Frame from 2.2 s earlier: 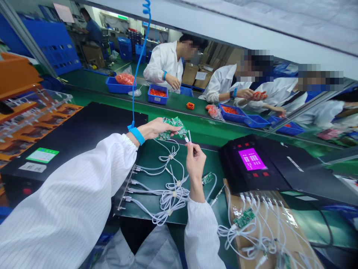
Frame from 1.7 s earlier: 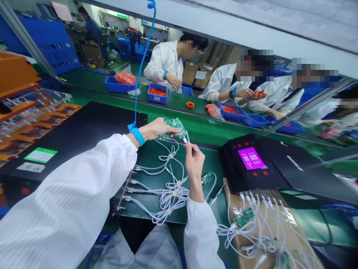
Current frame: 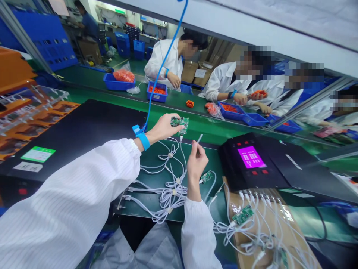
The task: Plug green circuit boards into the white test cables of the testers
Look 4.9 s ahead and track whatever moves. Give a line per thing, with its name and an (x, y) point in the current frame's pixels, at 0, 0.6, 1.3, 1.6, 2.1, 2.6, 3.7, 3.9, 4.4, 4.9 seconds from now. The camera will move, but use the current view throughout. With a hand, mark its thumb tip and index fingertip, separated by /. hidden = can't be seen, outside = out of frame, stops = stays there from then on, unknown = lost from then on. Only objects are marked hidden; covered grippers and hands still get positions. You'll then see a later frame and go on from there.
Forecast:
green circuit board: (181, 125) (190, 136) (192, 139) (191, 139) (190, 140) (190, 142) (191, 143) (194, 142) (162, 139) hidden
green circuit board: hidden hidden hidden hidden hidden hidden hidden hidden (168, 117) (172, 137)
thin gray cable: (210, 190) (211, 191) (212, 190) (212, 190) (211, 190) (210, 190) (210, 191) (211, 190) (195, 180) hidden
left hand: (185, 127)/(182, 124) (190, 137)/(192, 136) (188, 141)/(190, 139) (188, 141)/(188, 141) (186, 142)/(187, 141) (183, 142)/(186, 142) (187, 145)/(190, 145) (188, 144)/(191, 135) (174, 117)/(171, 116) (177, 133)/(177, 131)
right hand: (194, 143)/(191, 141) (198, 147)/(199, 139) (198, 142)/(196, 140) (197, 142)/(195, 140) (197, 142)/(194, 141) (195, 143)/(192, 141) (197, 146)/(194, 144) (197, 148)/(196, 144) (162, 142)/(160, 138) (182, 164)/(182, 164)

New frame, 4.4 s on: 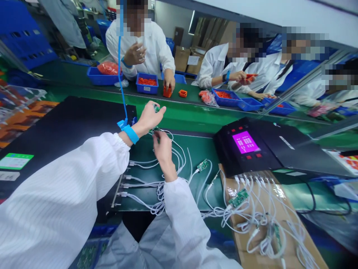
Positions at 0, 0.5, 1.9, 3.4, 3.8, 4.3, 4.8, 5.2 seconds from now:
green circuit board: (157, 109) (163, 129) (173, 133) (180, 134) (181, 133) (181, 135) (181, 134) (183, 132)
thin gray cable: (191, 170) hidden hidden hidden hidden hidden hidden (188, 189)
left hand: (164, 108)/(160, 108) (168, 125)/(167, 123) (176, 129)/(175, 125) (185, 130)/(180, 125) (186, 130)/(180, 125) (187, 131)/(182, 126) (186, 133)/(181, 127) (185, 129)/(180, 128)
right hand: (154, 135)/(152, 132) (177, 156)/(177, 156) (177, 154)/(174, 152) (186, 149)/(179, 151) (187, 150)/(179, 151) (186, 149)/(180, 150) (187, 148)/(180, 150) (194, 156)/(194, 156)

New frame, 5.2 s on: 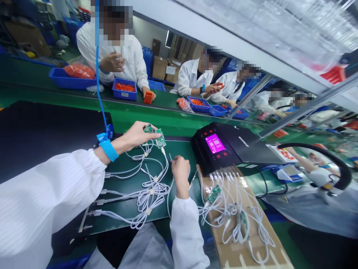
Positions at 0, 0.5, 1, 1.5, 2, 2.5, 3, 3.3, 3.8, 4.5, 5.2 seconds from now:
green circuit board: (160, 138) (162, 140) (165, 142) (165, 145) (164, 145) (166, 145) (164, 145) (164, 146) (162, 147) (145, 153) (149, 155)
thin gray cable: (169, 194) (168, 197) (167, 196) (167, 198) (175, 193) (182, 188) (181, 186) (180, 185) (179, 184) hidden hidden
left hand: (162, 135)/(157, 134) (163, 134)/(159, 134) (169, 142)/(165, 141) (167, 148)/(168, 147) (166, 147)/(168, 147) (164, 147)/(167, 148) (165, 147)/(168, 145) (164, 148)/(165, 150) (162, 148)/(163, 150) (147, 146)/(146, 141) (159, 143)/(153, 145)
right hand: (173, 160)/(173, 160) (172, 162)/(172, 160) (170, 158)/(169, 159) (172, 154)/(170, 149) (172, 150)/(169, 148) (171, 149)/(168, 149) (171, 148)/(168, 147) (170, 149)/(169, 148) (167, 148)/(166, 148) (152, 159)/(148, 155) (150, 170)/(149, 169)

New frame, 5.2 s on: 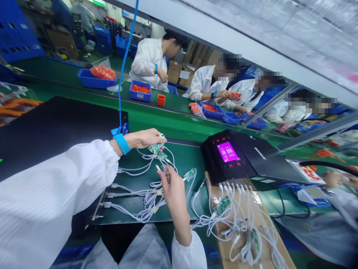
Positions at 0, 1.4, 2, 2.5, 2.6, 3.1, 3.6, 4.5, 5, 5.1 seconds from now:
green circuit board: (158, 144) (170, 150) (170, 150) (171, 152) (170, 153) (171, 150) (184, 162) (192, 182) stops
thin gray cable: hidden hidden hidden hidden hidden hidden (172, 210) (184, 214) stops
left hand: (171, 145)/(165, 147) (180, 146)/(173, 141) (180, 146)/(173, 141) (182, 152)/(168, 144) (181, 154)/(166, 145) (181, 151)/(169, 144) (188, 162)/(183, 160) (187, 181)/(181, 181) (187, 179)/(181, 180) (186, 178)/(180, 180)
right hand: (160, 171)/(159, 169) (170, 167)/(166, 171) (170, 166)/(165, 171) (170, 166)/(165, 170) (169, 166)/(165, 171) (169, 164)/(165, 167) (175, 178)/(174, 176) (186, 188)/(183, 190) stops

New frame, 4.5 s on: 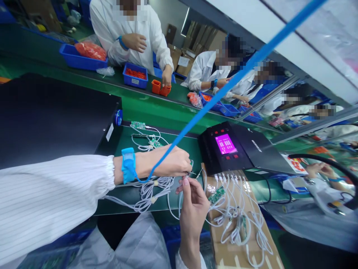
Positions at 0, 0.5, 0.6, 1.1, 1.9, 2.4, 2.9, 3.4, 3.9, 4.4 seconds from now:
green circuit board: (189, 173) (189, 173) (189, 173) (190, 173) (190, 173) (189, 169) (142, 160) stops
thin gray cable: (180, 203) (179, 204) (180, 204) (180, 203) (180, 202) (179, 201) (181, 194) stops
left hand: (186, 172)/(180, 173) (185, 171)/(179, 172) (184, 170)/(178, 172) (181, 169)/(180, 175) (180, 170)/(178, 171) (182, 168)/(177, 171) (134, 169)/(145, 164) (15, 128)/(16, 128) (8, 123)/(6, 114) (12, 125)/(8, 115)
right hand: (185, 179)/(181, 182) (185, 180)/(182, 181) (186, 179)/(183, 182) (189, 179)/(185, 181) (188, 178)/(186, 179) (189, 175)/(185, 175) (148, 179)/(144, 177) (137, 168)/(131, 161) (69, 215)/(82, 179) (36, 215)/(53, 184)

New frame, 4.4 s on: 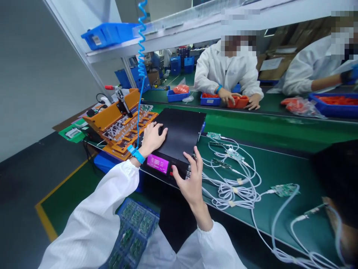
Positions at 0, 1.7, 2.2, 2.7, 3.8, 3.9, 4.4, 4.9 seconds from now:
green circuit board: (285, 190) (285, 190) (285, 190) (285, 190) (336, 197) (337, 195) (311, 162) (309, 166)
white test cable: (258, 230) (258, 230) (258, 230) (258, 230) (258, 230) (258, 230) (279, 228) (266, 219)

